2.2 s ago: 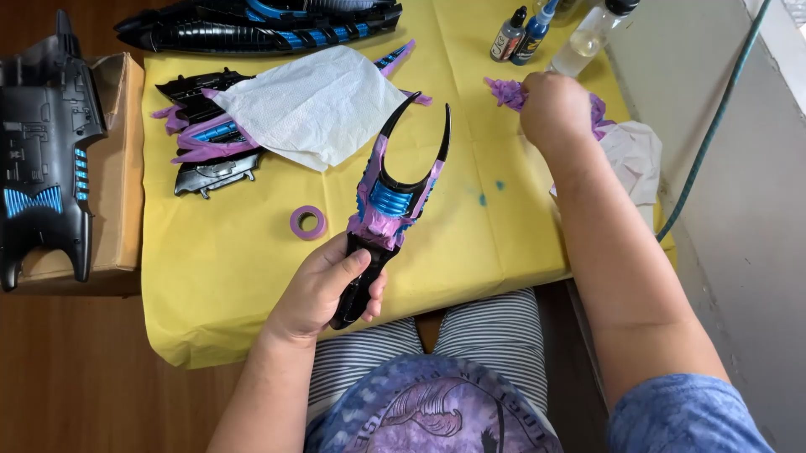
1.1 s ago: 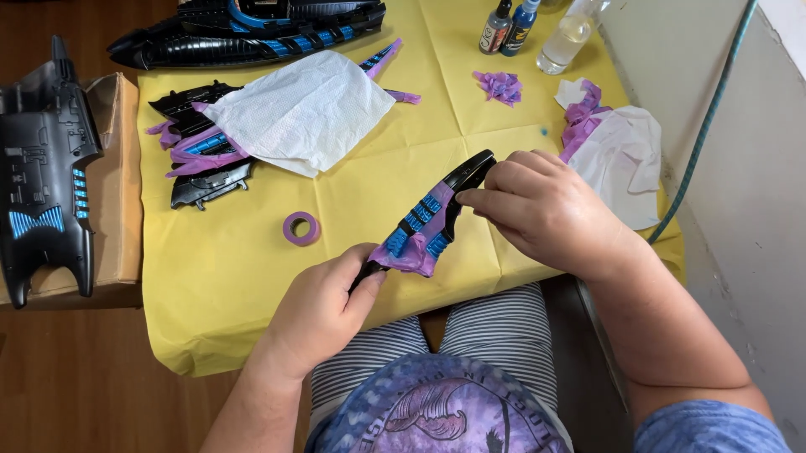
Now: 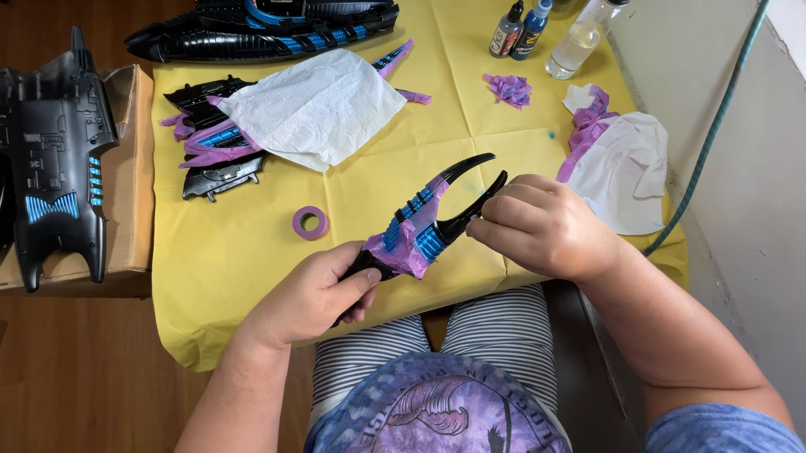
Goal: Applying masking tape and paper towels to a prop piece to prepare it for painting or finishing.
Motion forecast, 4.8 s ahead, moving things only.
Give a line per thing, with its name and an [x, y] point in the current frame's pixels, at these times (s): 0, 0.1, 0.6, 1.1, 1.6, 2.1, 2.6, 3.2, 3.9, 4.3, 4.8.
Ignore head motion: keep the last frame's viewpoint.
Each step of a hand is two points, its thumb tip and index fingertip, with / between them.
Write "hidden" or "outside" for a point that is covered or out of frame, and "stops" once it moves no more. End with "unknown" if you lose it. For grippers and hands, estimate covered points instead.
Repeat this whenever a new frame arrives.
black and blue claw-shaped prop piece: [409, 239] [408, 239] [411, 240] [405, 232] [400, 214] [387, 201] [364, 189] [360, 194] [411, 198] [417, 201] [422, 200]
thin purple masking tape strip: hidden hidden [462, 229] [455, 213] [450, 190] [432, 203] [485, 135] hidden hidden hidden hidden
large crumpled purple masking tape piece: [405, 255] [404, 255] [406, 249] [399, 239] [393, 220] [384, 206] [354, 192] [348, 199] [410, 204] [423, 207] [429, 216]
left hand: [370, 272]/[374, 290] [372, 272]/[374, 292] [384, 269]/[391, 281] [379, 263]/[390, 276] [375, 250]/[386, 265] [371, 238]/[378, 250] [355, 227]/[373, 236] [346, 241]/[374, 246] [404, 236]/[416, 244] [408, 237]/[422, 244] [411, 236]/[423, 246]
right hand: [486, 221]/[474, 229] [486, 218]/[475, 227] [477, 223]/[481, 219] [467, 203]/[469, 201] [460, 181]/[463, 186] [448, 204]/[459, 207] [500, 134]/[512, 138] [549, 98]/[543, 98] [451, 197]/[454, 184] [454, 201]/[458, 205] [455, 224]/[460, 232]

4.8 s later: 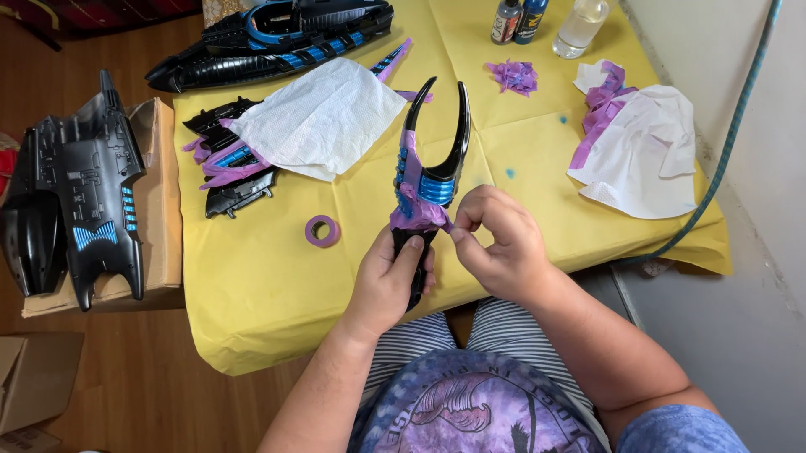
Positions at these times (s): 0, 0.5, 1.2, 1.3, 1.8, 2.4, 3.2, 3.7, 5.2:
black and blue claw-shaped prop piece: [423, 201] [429, 191] [385, 180] [376, 175] [378, 182] [392, 186] [410, 175] [430, 172] [465, 188]
large crumpled purple masking tape piece: [431, 218] [439, 239] [512, 149] [517, 82] [517, 81] hidden hidden hidden hidden
small purple masking tape strip: hidden hidden hidden hidden hidden hidden hidden [433, 205] [461, 223]
wide purple masking tape strip: hidden hidden [382, 200] [374, 196] [375, 199] [390, 206] [414, 210] hidden hidden
left hand: [416, 238]/[428, 247] [414, 232]/[411, 217] [392, 217]/[398, 221] [384, 217]/[395, 211] [377, 223]/[404, 201] [402, 227]/[420, 227] [419, 233]/[396, 187] [434, 224]/[395, 194] [436, 240]/[419, 201]
right hand: [457, 223]/[462, 232] [461, 231]/[465, 239] [520, 182]/[533, 200] [531, 112]/[550, 117] [557, 76]/[551, 52] [434, 211]/[434, 207] [428, 240]/[432, 222] [448, 227]/[455, 214] [470, 212]/[470, 211]

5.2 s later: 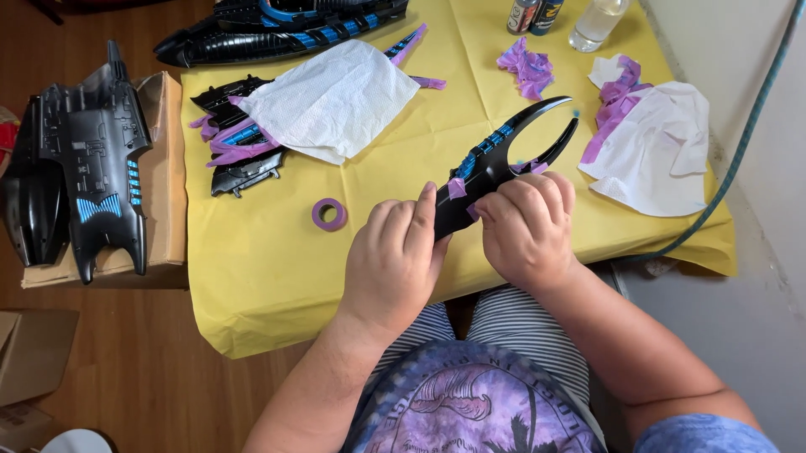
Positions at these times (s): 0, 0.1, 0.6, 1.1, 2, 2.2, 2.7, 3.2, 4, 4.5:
black and blue claw-shaped prop piece: [479, 176] [478, 177] [473, 177] [455, 179] [423, 157] [419, 157] [368, 163] [379, 162] [371, 181] [384, 191]
small purple masking tape strip: [474, 211] [473, 212] [465, 211] [455, 209] [444, 245] [452, 222] hidden hidden hidden hidden
wide purple masking tape strip: hidden hidden hidden hidden [411, 184] [408, 184] [367, 184] [379, 193] [376, 200] [395, 218]
left hand: [446, 228]/[432, 187] [446, 228]/[429, 187] [433, 229]/[423, 189] [422, 228]/[404, 181] [396, 207]/[418, 217] [394, 207]/[416, 213] [360, 213]/[396, 187] [385, 221]/[397, 204] [383, 242]/[417, 208] [413, 248]/[428, 208]
right hand: [483, 200]/[483, 199] [485, 199]/[483, 201] [477, 207]/[479, 206] [479, 228]/[479, 217] [454, 237]/[450, 241] [462, 215]/[466, 222] [554, 83]/[549, 82] [524, 95]/[528, 86] [436, 205]/[438, 203] [422, 203]/[428, 195]

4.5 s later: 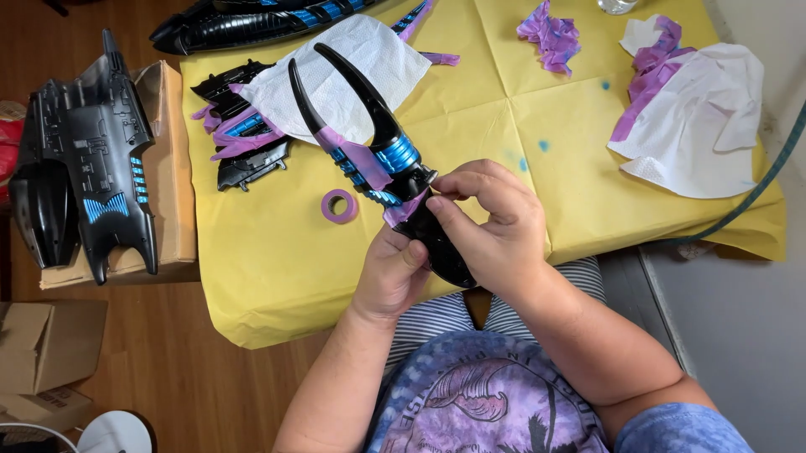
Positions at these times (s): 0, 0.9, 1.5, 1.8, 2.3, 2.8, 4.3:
black and blue claw-shaped prop piece: [393, 179] [404, 174] [407, 172] [408, 171] [402, 171] [405, 178] [426, 174]
wide purple masking tape strip: [404, 209] [412, 204] [417, 202] [418, 200] [412, 201] [416, 210] [434, 210]
left hand: [425, 240]/[440, 196] [431, 232]/[440, 190] [436, 231]/[442, 188] [438, 232]/[441, 186] [428, 234]/[441, 194] [432, 241]/[441, 189] [444, 237]/[445, 190]
right hand: [433, 192]/[439, 183] [438, 184]/[441, 190] [442, 184]/[448, 187] [444, 182]/[448, 188] [452, 187]/[455, 188] [446, 193]/[449, 194] [468, 187]/[472, 198]

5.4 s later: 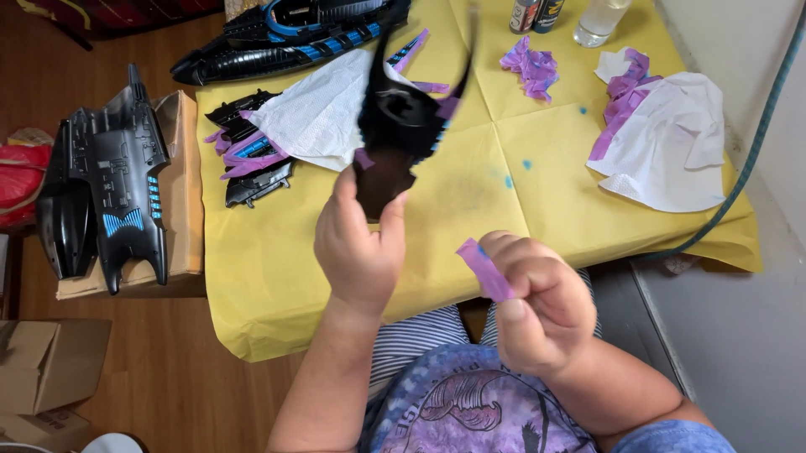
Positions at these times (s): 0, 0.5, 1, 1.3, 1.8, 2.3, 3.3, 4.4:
black and blue claw-shaped prop piece: [395, 138] [362, 149] [373, 151] [328, 221] [299, 211] [302, 200] [377, 196] [389, 218]
left hand: [400, 193]/[354, 168] [395, 213]/[365, 187] [397, 217]/[347, 196] [388, 240]/[364, 192] [374, 241]/[361, 201] [380, 215]/[347, 189] [402, 251]/[410, 212] [422, 234]/[418, 221]
right hand: [510, 299]/[507, 299] [538, 55]/[555, 69] [562, 69]/[583, 57] [575, 50]/[582, 54] [552, 53]/[549, 56] [531, 77]/[538, 91] [511, 130]/[513, 139] [445, 254]/[419, 231]

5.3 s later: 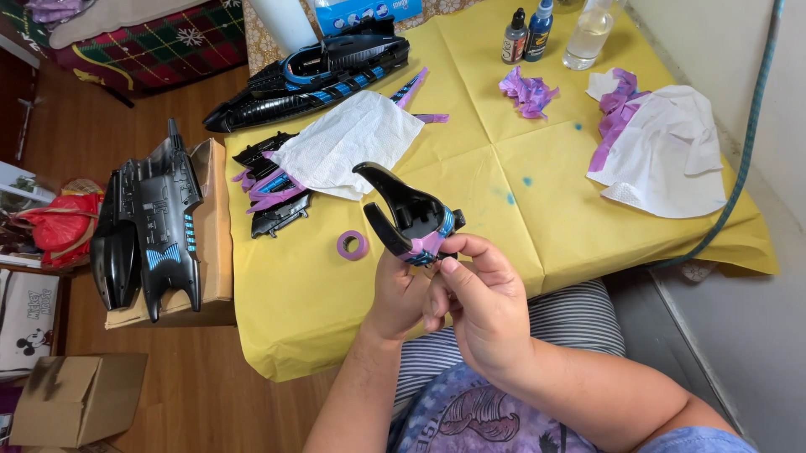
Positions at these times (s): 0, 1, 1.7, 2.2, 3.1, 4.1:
black and blue claw-shaped prop piece: [421, 229] [467, 311] [474, 314] [470, 314] [471, 318] [458, 277]
left hand: [438, 255]/[439, 259] [393, 266]/[407, 249] [423, 277]/[439, 258] [425, 281]/[440, 262] [424, 286]/[445, 274] [428, 283]/[428, 241]
right hand: [448, 262]/[442, 250] [546, 350]/[528, 340] [512, 368]/[484, 372] [504, 363]/[483, 368] [507, 371]/[482, 382] [514, 322]/[500, 312]

